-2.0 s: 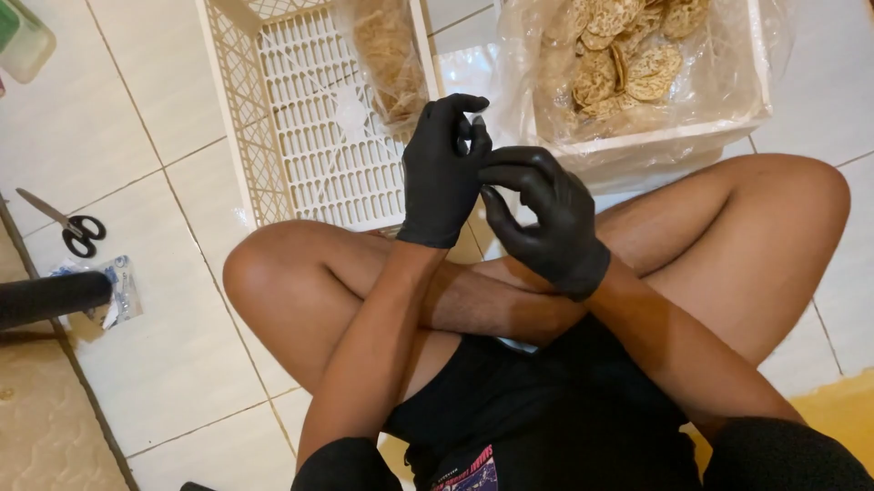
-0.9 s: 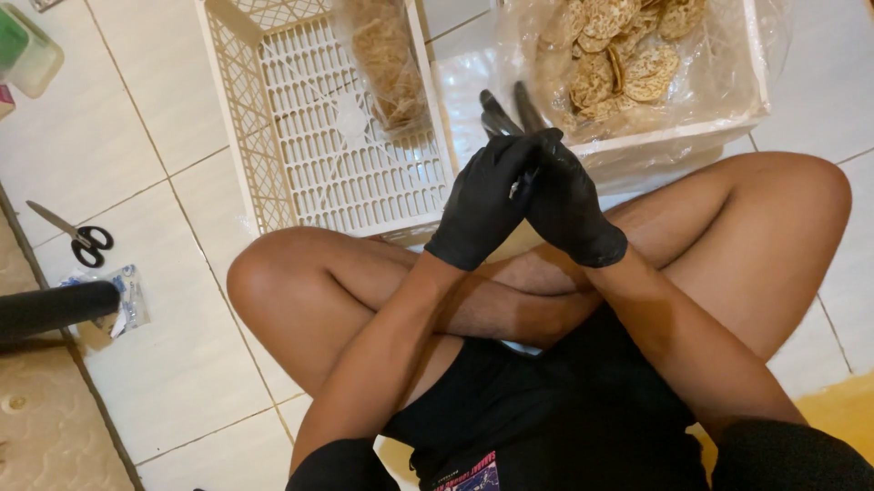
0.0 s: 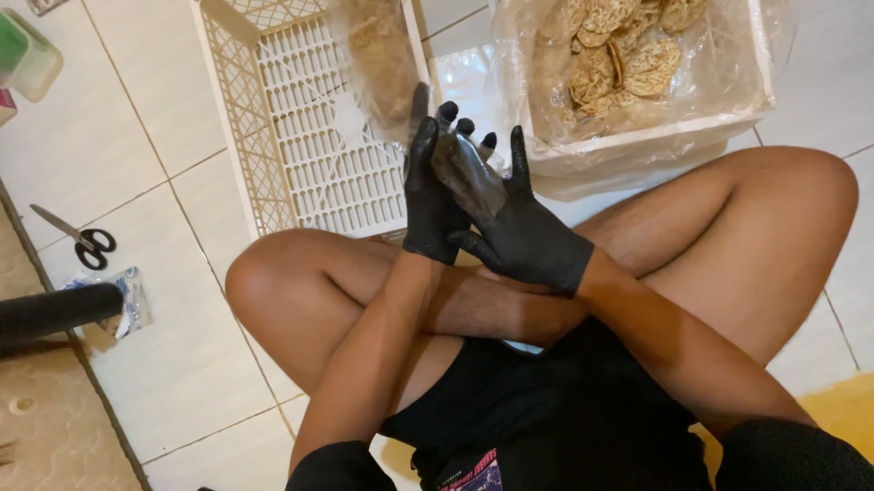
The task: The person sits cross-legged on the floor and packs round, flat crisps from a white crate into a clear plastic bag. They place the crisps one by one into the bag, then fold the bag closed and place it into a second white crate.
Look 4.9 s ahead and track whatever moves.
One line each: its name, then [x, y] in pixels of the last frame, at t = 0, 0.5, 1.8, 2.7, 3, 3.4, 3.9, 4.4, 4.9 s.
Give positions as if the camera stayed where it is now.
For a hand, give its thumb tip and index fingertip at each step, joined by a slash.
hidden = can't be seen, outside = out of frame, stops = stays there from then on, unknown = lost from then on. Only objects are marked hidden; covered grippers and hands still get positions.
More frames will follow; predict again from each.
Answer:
clear plastic bag: [444, 143] [404, 139] [488, 148] [485, 144] [484, 146] stops
left hand: [424, 111]/[449, 95] [372, 117]/[386, 114] [515, 171]/[514, 141] [525, 158]/[528, 136] [508, 138]/[488, 103] [489, 146]/[475, 102] [484, 136]/[465, 84] [465, 120]/[486, 92] [461, 116]/[472, 97]
right hand: [440, 232]/[429, 164] [481, 187]/[464, 140] [464, 220]/[464, 158] [460, 224]/[465, 158] [459, 225]/[464, 160] [448, 220]/[454, 143] [445, 218]/[468, 130] [436, 246]/[452, 138] [434, 244]/[448, 147]

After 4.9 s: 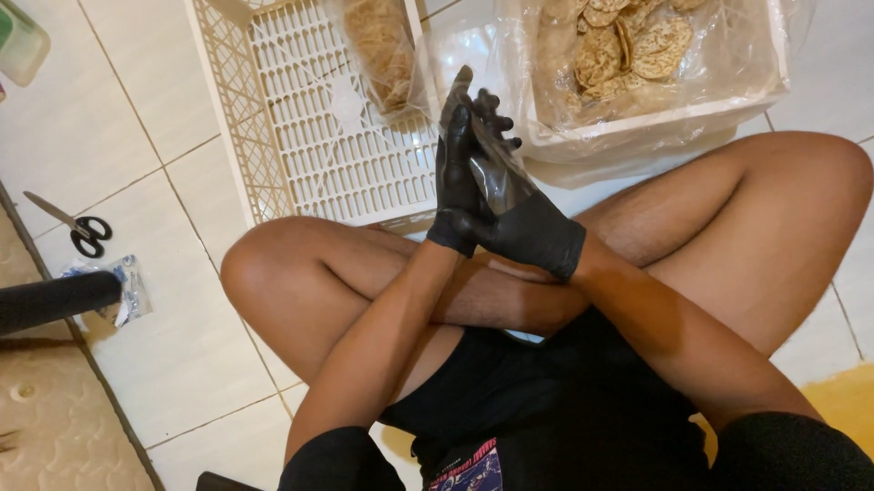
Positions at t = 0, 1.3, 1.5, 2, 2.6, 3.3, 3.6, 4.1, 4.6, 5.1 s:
clear plastic bag: [478, 136] [419, 121] [434, 124] [424, 115] [446, 86] [436, 102] [441, 103] [441, 100] [442, 107] [456, 123]
round flat crisp: hidden hidden hidden hidden hidden hidden hidden [582, 36] [546, 149] [456, 157]
left hand: [460, 102]/[472, 82] [386, 102]/[391, 70] [405, 94]/[414, 71] [391, 85]/[418, 65] [402, 38]/[437, 61] [383, 60]/[428, 60] [389, 59]/[434, 64] [391, 63]/[424, 63] [379, 70]/[414, 53] [387, 77]/[442, 52]
right hand: [433, 236]/[447, 135] [459, 192]/[450, 132] [463, 198]/[445, 140] [496, 178]/[474, 163] [579, 61]/[595, 21] [621, 43]/[619, 22] [551, 96]/[558, 41] [589, 30]/[599, 23] [579, 137]/[590, 129] [486, 172]/[473, 174]

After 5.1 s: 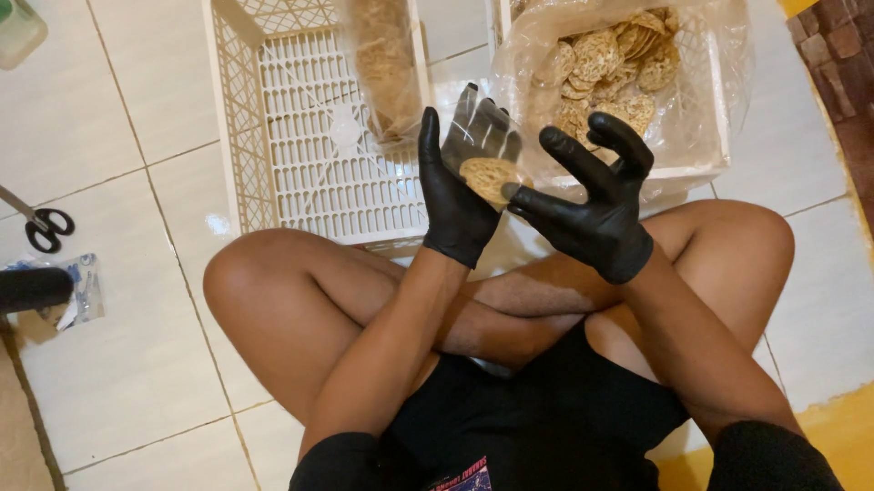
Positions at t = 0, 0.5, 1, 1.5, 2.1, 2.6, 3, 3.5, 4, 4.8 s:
clear plastic bag: [488, 153] [498, 154] [502, 177] [487, 166] [501, 177] [498, 177] [493, 173] [488, 176] [491, 167] [474, 150]
round flat crisp: [492, 180] [485, 149] [466, 143] [460, 143] [475, 138] [471, 137] [466, 134] [456, 144] [459, 139] [427, 133]
left hand: [427, 106]/[474, 92] [436, 115]/[486, 106] [397, 134]/[448, 108] [417, 117]/[444, 96] [411, 118]/[472, 88] [414, 115]/[466, 90] [412, 111]/[461, 89] [403, 124]/[449, 100] [405, 121]/[452, 100] [371, 116]/[407, 101]
right hand: [515, 197]/[506, 197] [522, 187]/[517, 188] [532, 231]/[524, 215] [622, 111]/[627, 93] [585, 133]/[594, 123] [623, 102]/[620, 86] [622, 83]/[618, 88] [612, 80]/[619, 94] [584, 136]/[586, 139] [590, 163]/[623, 156]

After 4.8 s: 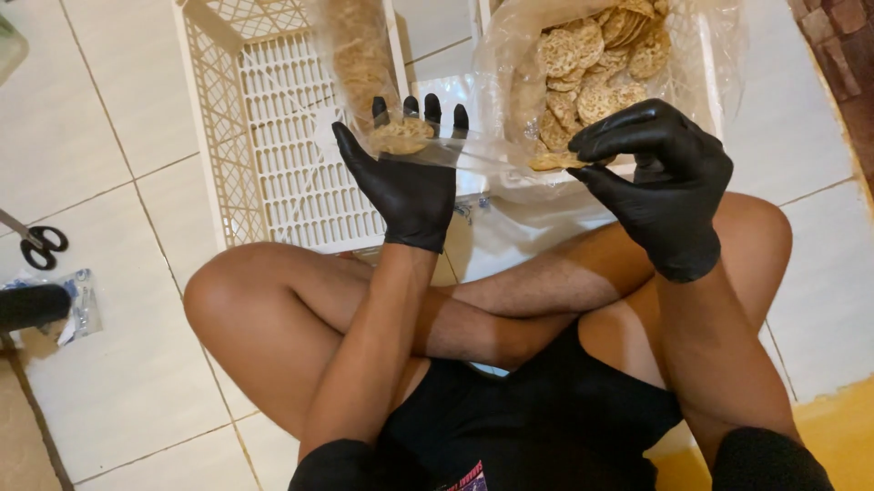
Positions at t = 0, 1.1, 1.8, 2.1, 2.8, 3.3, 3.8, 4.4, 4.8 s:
clear plastic bag: [451, 150] [470, 159] [465, 168] [462, 162] [453, 159] [464, 154] [453, 150] [457, 139] [452, 135]
round flat crisp: [402, 135] [421, 139] hidden hidden hidden hidden hidden hidden hidden
round flat crisp: [563, 161] [460, 154] [443, 148] [435, 142] [433, 135] [446, 132] [431, 129] [421, 128] [410, 124]
round flat crisp: hidden hidden hidden hidden hidden hidden hidden [587, 70] [541, 160]
left hand: [341, 121]/[379, 103] [374, 123]/[418, 95] [380, 116]/[434, 89] [355, 126]/[409, 83] [365, 118]/[439, 59] [392, 114]/[451, 67] [376, 110]/[428, 74] [364, 109]/[409, 80] [349, 109]/[395, 73]
right hand: [564, 161]/[597, 153] [500, 171]/[507, 163] [485, 183]/[489, 165] [490, 182]/[491, 169] [538, 175]/[507, 113] [527, 193]/[499, 109] [595, 80]/[580, 65] [591, 80]/[598, 56] [548, 164]/[571, 147]

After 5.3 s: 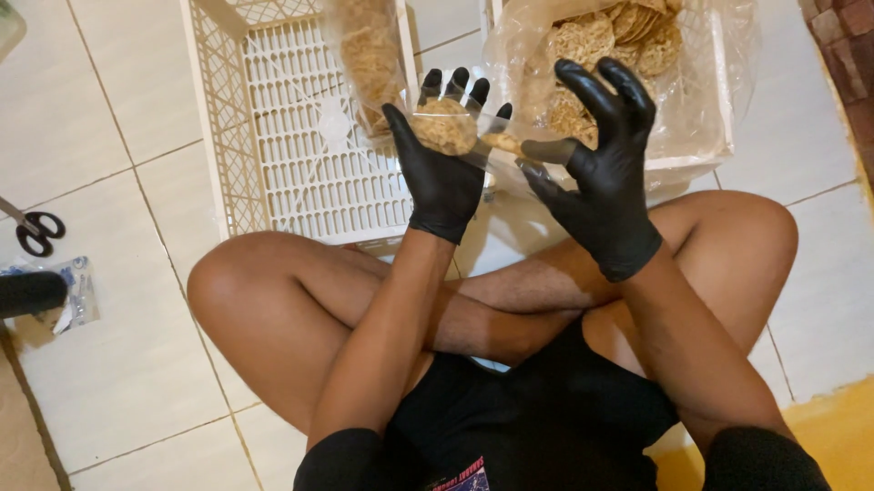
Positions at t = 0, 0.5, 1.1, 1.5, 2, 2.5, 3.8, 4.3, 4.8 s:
clear plastic bag: [478, 136] [486, 139] [507, 129] [501, 131] [501, 132] [502, 131] [493, 126] [492, 126] [484, 124]
round flat crisp: [507, 143] [470, 136] [498, 123] [505, 131] [495, 128] [476, 127] [466, 123] [471, 123] [457, 118]
left hand: [387, 106]/[433, 79] [425, 98]/[472, 81] [444, 85]/[496, 68] [433, 91]/[480, 76] [440, 105]/[470, 79] [446, 104]/[440, 69] [406, 105]/[451, 78] [411, 102]/[474, 72] [398, 105]/[445, 71]
right hand: [519, 145]/[532, 144] [499, 161]/[507, 127] [511, 143]/[520, 129] [555, 130]/[544, 136] [516, 152]/[525, 114] [519, 131]/[514, 120] [602, 123]/[566, 116] [562, 124]/[555, 84] [594, 94]/[597, 92]

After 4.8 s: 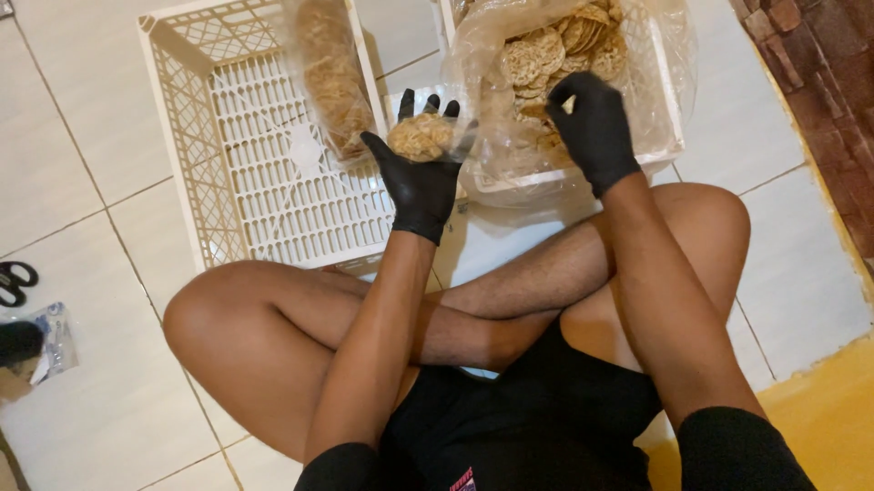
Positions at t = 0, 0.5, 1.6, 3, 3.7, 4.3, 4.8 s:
clear plastic bag: [448, 140] [446, 136] [471, 150] [464, 148] [444, 141] [446, 145] [454, 158]
round flat crisp: [567, 105] [519, 137] [466, 157] [443, 146] [427, 140] [409, 141] [419, 146]
left hand: [362, 129]/[406, 92] [349, 128]/[399, 97] [389, 124]/[437, 102] [373, 136]/[420, 103] [370, 128]/[417, 109] [347, 128]/[385, 101] [360, 129]/[398, 103]
right hand: [551, 104]/[553, 102] [534, 141]/[550, 134] [484, 165]/[501, 171] [481, 146]/[505, 160] [471, 176]/[469, 162] [546, 174]/[506, 161] [461, 230]/[446, 176]

